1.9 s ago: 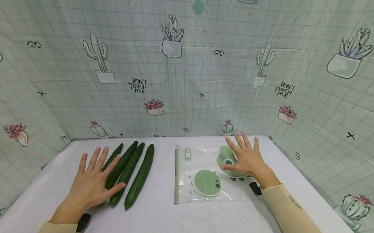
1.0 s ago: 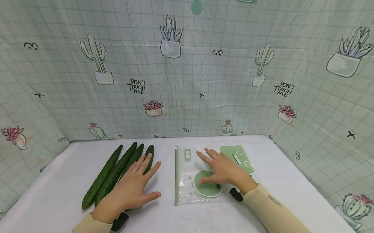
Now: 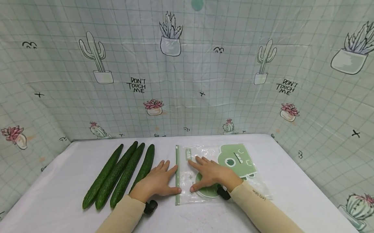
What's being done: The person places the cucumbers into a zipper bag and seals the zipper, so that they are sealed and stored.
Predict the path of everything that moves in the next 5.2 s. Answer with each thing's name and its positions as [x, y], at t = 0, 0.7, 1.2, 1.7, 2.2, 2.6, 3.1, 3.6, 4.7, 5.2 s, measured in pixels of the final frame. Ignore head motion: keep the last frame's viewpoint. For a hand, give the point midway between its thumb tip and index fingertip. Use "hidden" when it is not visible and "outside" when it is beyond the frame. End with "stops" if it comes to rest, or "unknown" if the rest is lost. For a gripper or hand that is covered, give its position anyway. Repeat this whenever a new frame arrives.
right hand: [191, 173] [198, 177] [193, 173] [198, 169] [195, 170] [192, 171] [192, 166] [194, 165] stops

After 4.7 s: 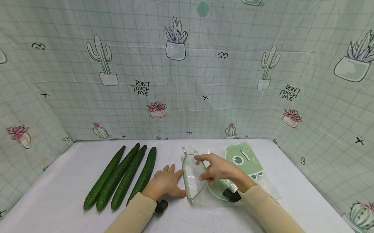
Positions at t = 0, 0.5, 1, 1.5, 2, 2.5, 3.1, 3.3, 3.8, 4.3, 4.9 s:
dark green cucumber: [144, 177] [144, 177] [144, 177] [144, 177] [144, 177] [146, 177] [146, 178] [149, 180] [158, 184] [161, 192] [176, 191]

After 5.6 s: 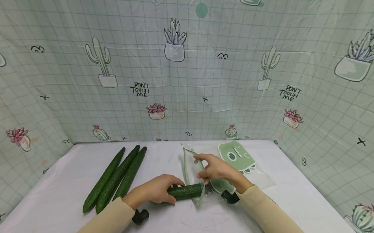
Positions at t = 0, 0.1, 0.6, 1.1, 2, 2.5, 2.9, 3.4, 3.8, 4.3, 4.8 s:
dark green cucumber: [195, 190] [195, 190] [195, 190] [210, 187] [210, 188] [217, 187] [216, 187] [222, 186] [224, 186] [228, 184] [228, 184]
left hand: [183, 193] [179, 194] [177, 193] [195, 188] [188, 193] [193, 192] [190, 193] [196, 194] stops

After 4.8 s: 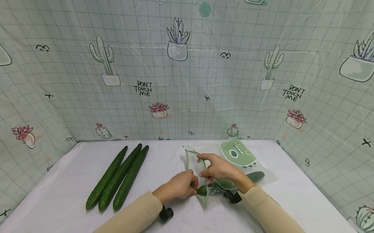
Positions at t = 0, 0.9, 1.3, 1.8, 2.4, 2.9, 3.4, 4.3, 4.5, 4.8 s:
dark green cucumber: [131, 177] [131, 177] [131, 177] [131, 177] [132, 175] [133, 176] [137, 179] [157, 197] [163, 198] [169, 195]
left hand: [197, 191] [200, 189] [196, 187] [157, 175] [138, 171] [140, 174] [144, 177] [157, 195] [162, 196] [170, 193]

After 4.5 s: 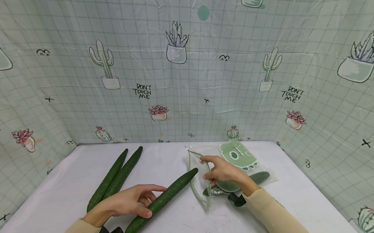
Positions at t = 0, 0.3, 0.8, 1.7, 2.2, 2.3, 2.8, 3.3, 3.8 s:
dark green cucumber: [163, 200] [169, 197] [185, 188] [196, 185] [194, 186] [194, 186] [199, 185] [212, 181] [221, 179]
left hand: [162, 199] [170, 196] [184, 189] [185, 188] [177, 191] [177, 191] [180, 189] [191, 184] [201, 182]

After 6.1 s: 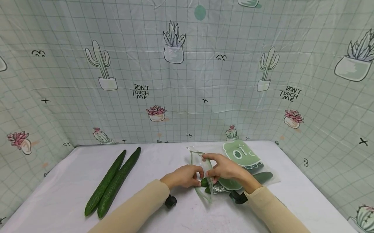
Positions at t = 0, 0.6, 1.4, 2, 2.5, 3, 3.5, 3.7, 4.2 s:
long dark green cucumber: [117, 181] [117, 181] [117, 181] [122, 177] [121, 181] [123, 183] [138, 192] [151, 197] [171, 192]
left hand: [202, 181] [201, 180] [157, 175] [137, 171] [136, 172] [134, 177] [149, 183] [161, 190] [177, 188]

